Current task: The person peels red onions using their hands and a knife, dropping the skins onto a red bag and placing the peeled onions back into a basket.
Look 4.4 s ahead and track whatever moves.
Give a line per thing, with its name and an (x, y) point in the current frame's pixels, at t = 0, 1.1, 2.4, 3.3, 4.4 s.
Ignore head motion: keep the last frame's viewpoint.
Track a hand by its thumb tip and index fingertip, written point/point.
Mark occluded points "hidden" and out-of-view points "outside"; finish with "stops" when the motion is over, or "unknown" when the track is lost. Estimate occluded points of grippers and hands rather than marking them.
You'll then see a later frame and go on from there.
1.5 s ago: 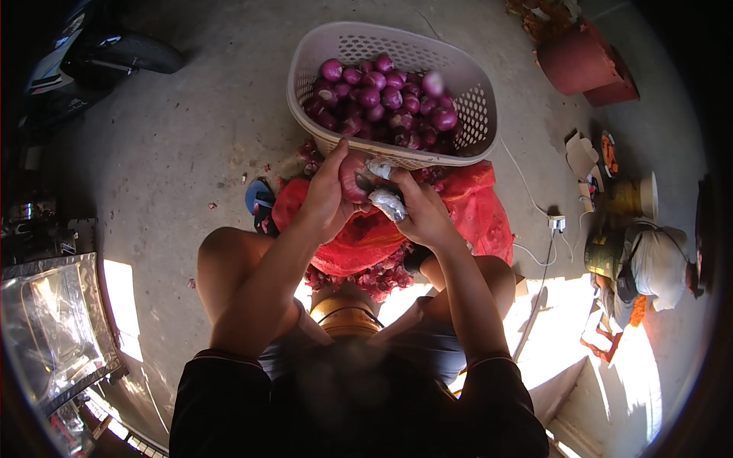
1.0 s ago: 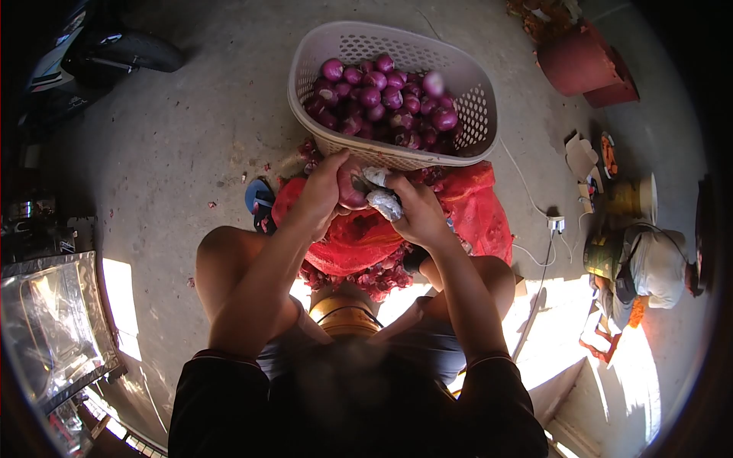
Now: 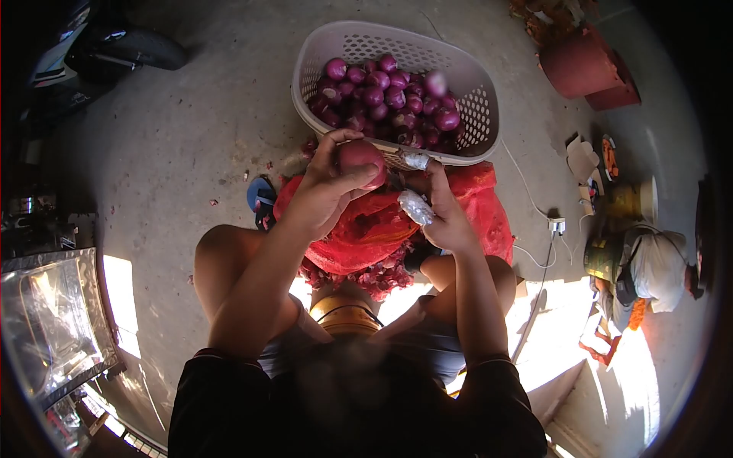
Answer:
left hand: (359, 163)/(362, 133) (352, 146)/(365, 131) (375, 165)/(367, 132) (358, 146)/(355, 124) (348, 141)/(381, 153)

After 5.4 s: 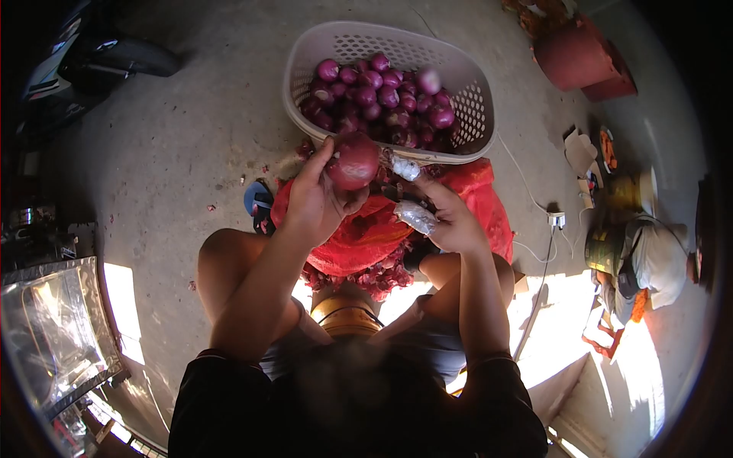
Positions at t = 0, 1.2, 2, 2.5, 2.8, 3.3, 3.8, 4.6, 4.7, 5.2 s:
blue-handled knife: (392, 189) (381, 171) (388, 173) (388, 165) (392, 160) (415, 155) (398, 175) (393, 175) (394, 174) (400, 162)
left hand: (325, 141)/(360, 143) (339, 147)/(336, 124) (339, 148)/(334, 123) (340, 151)/(336, 124) (339, 151)/(335, 124) (316, 154)/(327, 123) (359, 168)/(341, 128) (370, 176)/(349, 126) stops
right hand: (402, 214)/(398, 169) (382, 191)/(383, 161) (382, 192)/(394, 147) (381, 184)/(387, 152) (385, 178)/(390, 147) (408, 175)/(412, 142) (395, 204)/(400, 157) (389, 200)/(396, 158) (388, 198)/(395, 159) (393, 180)/(399, 148)

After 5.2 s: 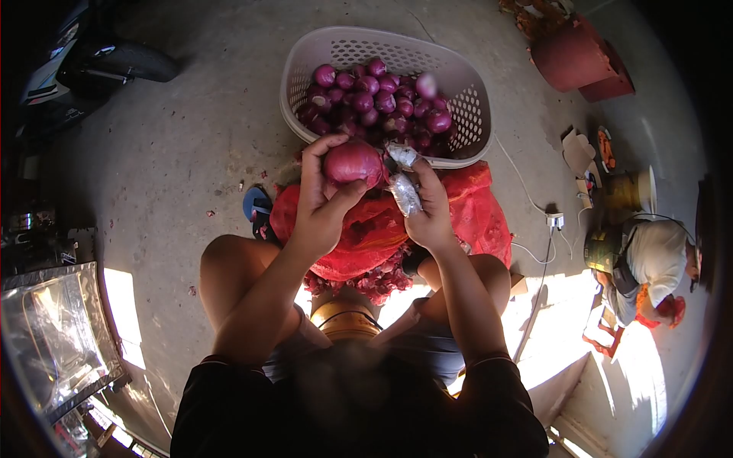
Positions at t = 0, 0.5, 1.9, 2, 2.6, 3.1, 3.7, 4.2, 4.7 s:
blue-handled knife: (396, 169) (387, 179) (400, 189) (401, 188) (388, 188) (391, 183) (414, 169) (401, 184) (377, 190)
left hand: (363, 184)/(342, 136) (367, 185)/(350, 140) (329, 163)/(342, 139) (326, 159)/(354, 148) (328, 155)/(375, 172) (330, 158)/(373, 164) (348, 171)/(342, 133) (352, 182)/(331, 131) (352, 187)/(343, 144)
right hand: (389, 187)/(394, 156) (383, 202)/(394, 158) (401, 216)/(405, 168) (397, 214)/(404, 166) (390, 210)/(393, 172) (387, 200)/(389, 168) (412, 186)/(416, 152) (393, 200)/(404, 153) (371, 214)/(378, 174)

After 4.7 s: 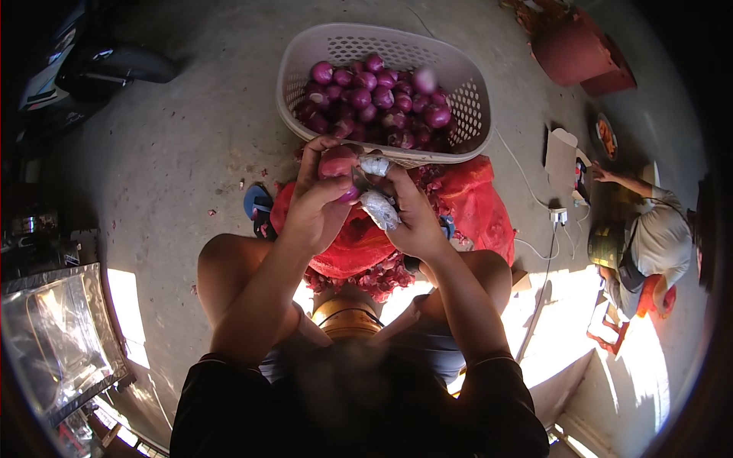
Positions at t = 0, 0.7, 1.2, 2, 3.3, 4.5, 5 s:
large red onion: (340, 173) (347, 184) (352, 180) (356, 182) (388, 182) (411, 164) (486, 161)
blue-handled knife: (371, 184) (383, 192) (409, 163) (400, 174) (411, 182) (434, 175) (471, 194)
left hand: (344, 181)/(334, 139) (345, 182)/(351, 147) (342, 167)/(355, 147) (327, 149)/(354, 148) (369, 168)/(377, 173) (372, 129)/(375, 129) (358, 115)/(363, 119)
right hand: (366, 208)/(371, 168) (384, 211)/(382, 170) (403, 181)/(408, 148) (396, 193)/(405, 155) (376, 202)/(403, 156) (413, 175)/(425, 151) (490, 158)/(488, 164)

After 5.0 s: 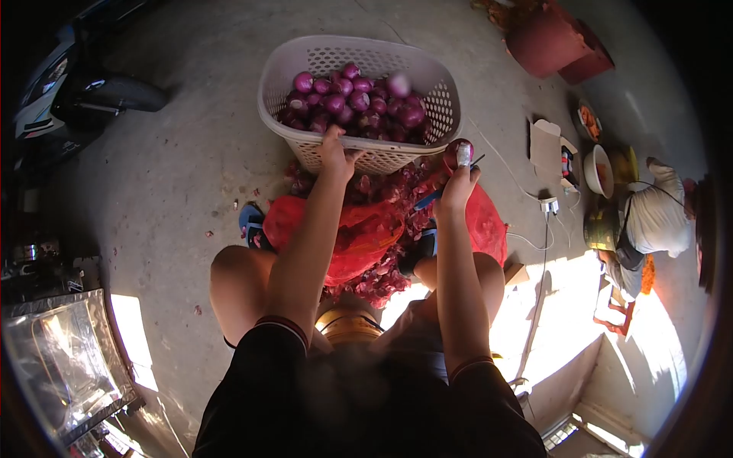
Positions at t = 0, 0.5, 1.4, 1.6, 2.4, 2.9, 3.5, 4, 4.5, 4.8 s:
large red onion: (458, 155) (452, 160) (466, 114) (466, 113) (467, 115) hidden hidden hidden hidden hidden
blue-handled knife: (447, 188) (418, 170) hidden hidden (436, 136) (441, 141) (450, 133) (452, 131) stops
plastic basket of peeled onions: (360, 103) (352, 93) (362, 81) (362, 82) (362, 86) (363, 86) (365, 82) stops
left hand: (335, 127)/(340, 130) (313, 110)/(318, 112) (343, 107)/(347, 106) (344, 111)/(347, 115) (382, 301)/(374, 299) (378, 299)/(369, 297) (375, 294)/(367, 294) (371, 295)/(363, 296) (366, 291)/(358, 292) (365, 289)/(359, 291)
right hand: (460, 151)/(461, 157) (454, 145)/(448, 162) (467, 105)/(465, 124) (467, 105)/(465, 123) (463, 108)/(469, 126) (462, 112)/(451, 119) (465, 109)/(452, 114) (466, 107)/(454, 111) stops

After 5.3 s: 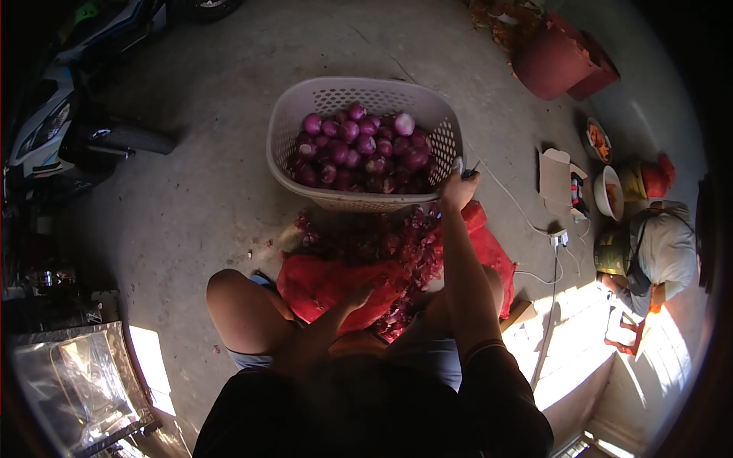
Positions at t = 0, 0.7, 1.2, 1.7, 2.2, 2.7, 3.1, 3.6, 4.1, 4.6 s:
blue-handled knife: (465, 175) (466, 174) (467, 172) (468, 171) (468, 171) (468, 172) (465, 174) (462, 190) (390, 238) (368, 235)
red mesh onion sack: (340, 291) (324, 293) (325, 292) (312, 288) (315, 288) (324, 288) (336, 276) (340, 292) stops
dark unpeeled red onion: hidden hidden hidden hidden hidden hidden hidden (339, 275) (365, 275) (358, 281)
left hand: (372, 293)/(372, 285) (334, 280)/(325, 280) (330, 290)/(326, 288) (308, 293)/(303, 290) (307, 289)/(303, 284) (318, 281)/(317, 274) (326, 277)/(329, 268) (341, 289)/(351, 265) (374, 278)/(378, 241) (373, 267)/(375, 265)
right hand: (458, 161)/(470, 173) (459, 162)/(470, 173) (459, 161)/(471, 170) (458, 159)/(469, 172) (459, 161)/(470, 171) (460, 160)/(472, 171) (454, 162)/(467, 172) (443, 160)/(449, 147) (384, 211)/(387, 199) (514, 296)/(518, 286)

